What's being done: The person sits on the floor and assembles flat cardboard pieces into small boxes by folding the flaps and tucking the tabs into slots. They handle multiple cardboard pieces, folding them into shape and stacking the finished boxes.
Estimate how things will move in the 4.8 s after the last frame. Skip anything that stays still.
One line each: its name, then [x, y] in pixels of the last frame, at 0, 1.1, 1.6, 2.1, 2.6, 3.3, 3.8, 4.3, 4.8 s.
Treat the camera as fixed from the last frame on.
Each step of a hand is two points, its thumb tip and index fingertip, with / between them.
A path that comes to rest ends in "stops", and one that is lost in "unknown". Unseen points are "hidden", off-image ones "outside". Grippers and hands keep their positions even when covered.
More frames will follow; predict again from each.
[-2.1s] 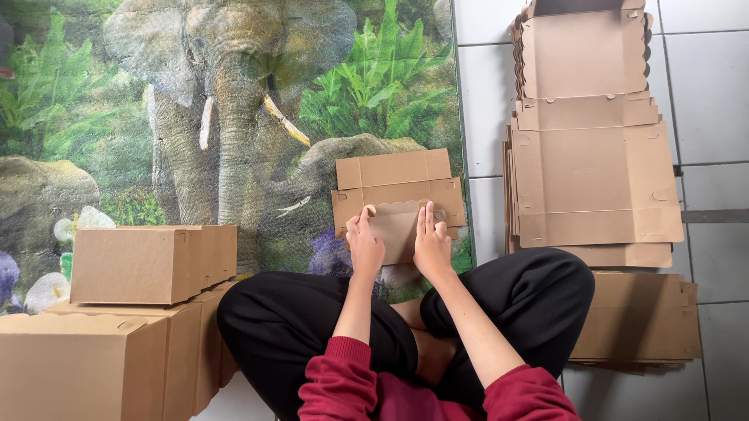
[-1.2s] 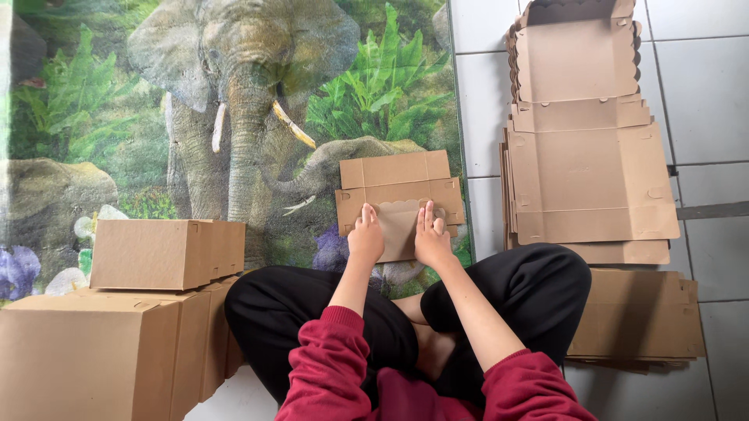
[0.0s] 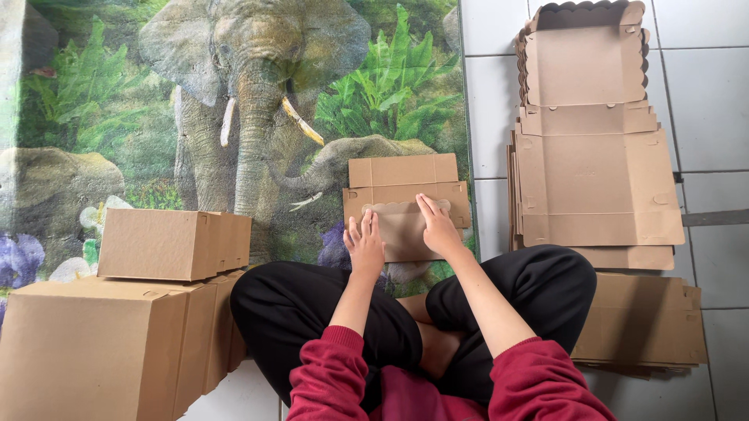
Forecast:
left hand: [382, 246]/[373, 216] [390, 248]/[391, 221] [386, 247]/[390, 218] [383, 250]/[389, 219] [379, 255]/[388, 219] [366, 258]/[369, 225] [365, 262]/[368, 226] [369, 265]/[370, 226] [338, 248]/[340, 222]
right hand: [434, 230]/[419, 198] [404, 243]/[384, 218] [411, 247]/[394, 216] [423, 251]/[407, 216] [442, 253]/[433, 215] [392, 252]/[368, 222] [443, 248]/[434, 213] [418, 272]/[409, 243] [421, 263]/[413, 243]

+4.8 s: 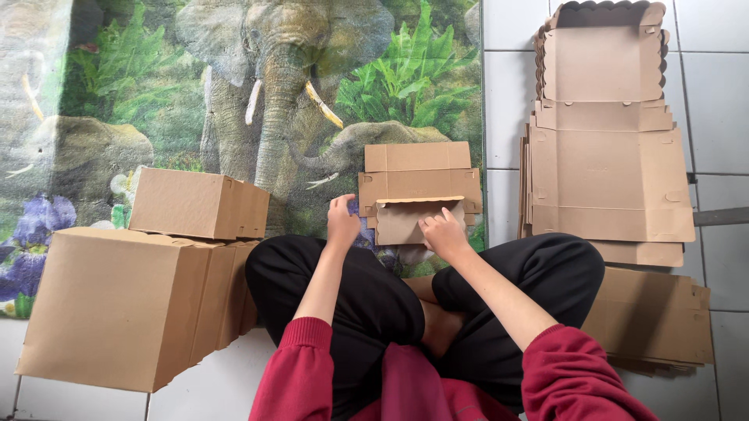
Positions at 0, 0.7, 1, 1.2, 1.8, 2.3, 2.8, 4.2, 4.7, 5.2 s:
small brown cardboard box blank: [419, 192] [422, 179] [396, 169] [396, 181] [391, 187] [385, 198] [448, 119] [412, 171] [404, 167] [399, 165]
left hand: [350, 221]/[354, 197] [354, 210]/[359, 205] [325, 199]/[367, 202] [348, 199]/[367, 193] [350, 195]/[367, 196] [360, 218]/[356, 212] [328, 194]/[349, 187] [373, 232]/[364, 217] [409, 259]/[412, 226] [404, 254]/[417, 228]
right hand: [429, 244]/[423, 224] [439, 118]/[429, 118] [437, 119]/[428, 118] [432, 156]/[416, 131] [433, 203]/[447, 198] [416, 227]/[420, 236] [477, 166]/[485, 162] [454, 228]/[463, 212] [434, 261]/[423, 223] [440, 253]/[430, 215]

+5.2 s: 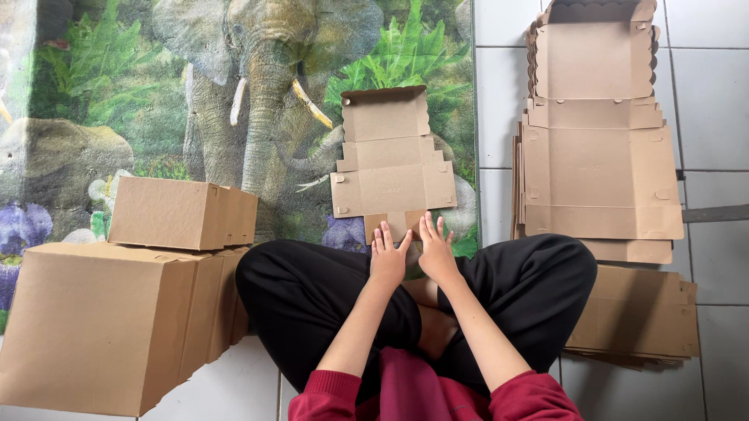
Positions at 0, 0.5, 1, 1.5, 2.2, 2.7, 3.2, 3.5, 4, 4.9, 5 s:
small brown cardboard box blank: [391, 167] [392, 166] [392, 165] [394, 165] [398, 163] [403, 163] [416, 166] stops
left hand: [397, 258]/[410, 231] [397, 257]/[410, 230] [397, 258]/[409, 230] [397, 259]/[409, 230] [360, 233]/[355, 226] [382, 231]/[377, 224] [386, 233]/[385, 229] [387, 233]/[385, 228] [390, 234]/[386, 228] [378, 236]/[387, 221] [378, 235]/[386, 220]
right hand: [433, 257]/[423, 218] [430, 251]/[420, 215] [432, 259]/[422, 222] [430, 266]/[421, 232] [421, 267]/[423, 235] [419, 265]/[416, 226] [412, 264]/[386, 232] [403, 252]/[385, 221] [402, 253]/[386, 217] [448, 251]/[444, 219] [448, 242]/[438, 220]

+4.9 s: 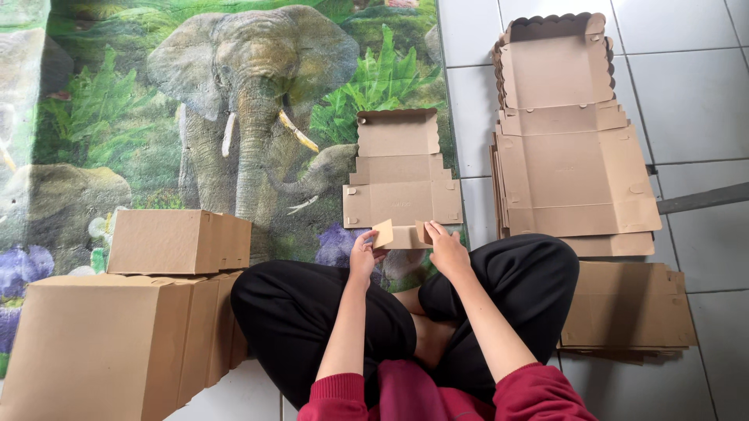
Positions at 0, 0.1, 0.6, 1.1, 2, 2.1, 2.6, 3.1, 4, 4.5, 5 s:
left hand: [367, 248]/[375, 232] [368, 247]/[374, 232] [379, 247]/[377, 235] [387, 246]/[384, 240] [385, 252]/[376, 245] [385, 250]/[369, 239] [394, 252]/[385, 224] [391, 252]/[388, 226] [408, 256]/[385, 225] [405, 260]/[385, 225] [395, 253]/[387, 223]
right hand: [435, 256]/[429, 226] [434, 247]/[423, 227] [433, 242]/[420, 237] [433, 231]/[428, 230] [421, 241]/[424, 235] [419, 237]/[429, 229] [415, 236]/[427, 216] [409, 263]/[393, 229] [411, 255]/[413, 215] [413, 256]/[410, 215] [404, 248]/[395, 217]

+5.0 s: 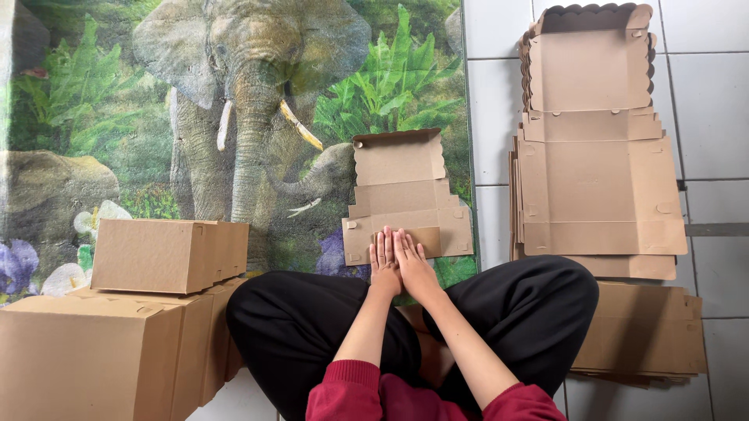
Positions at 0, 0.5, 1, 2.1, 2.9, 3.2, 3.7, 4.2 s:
left hand: [403, 268]/[395, 236] [413, 270]/[393, 237] [429, 286]/[435, 259] [428, 286]/[432, 261] [399, 272]/[413, 252] [361, 253]/[360, 244] [381, 271]/[387, 267] [393, 286]/[390, 260]
right hand: [414, 266]/[405, 232] [420, 272]/[426, 228] [441, 255]/[431, 225] [443, 270]/[430, 233] [453, 271]/[438, 258] [452, 271]/[456, 235] [444, 271]/[427, 269] [465, 262]/[470, 231]

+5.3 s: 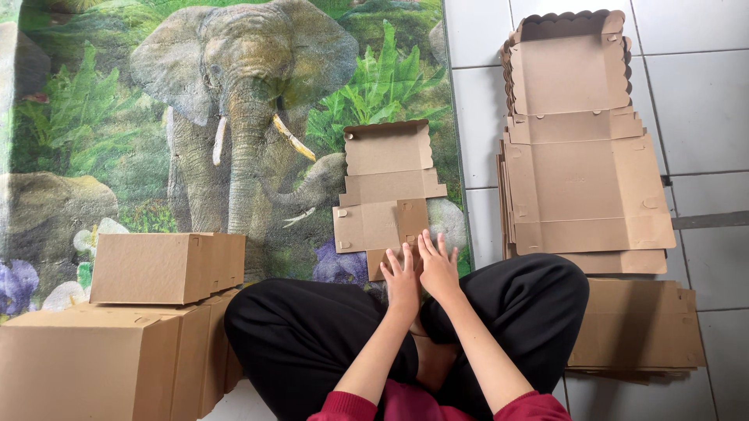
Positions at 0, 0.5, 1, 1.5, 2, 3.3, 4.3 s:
left hand: [411, 280]/[422, 256] [414, 279]/[423, 255] [412, 277]/[424, 251] [411, 276]/[423, 255] [411, 283]/[424, 254] [358, 251]/[348, 241] [393, 293]/[390, 254]
right hand: [431, 270]/[420, 238] [428, 248]/[420, 209] [426, 252]/[420, 216] [434, 276]/[422, 240] [426, 240]/[417, 203] [432, 286]/[419, 251] [386, 257]/[370, 224]

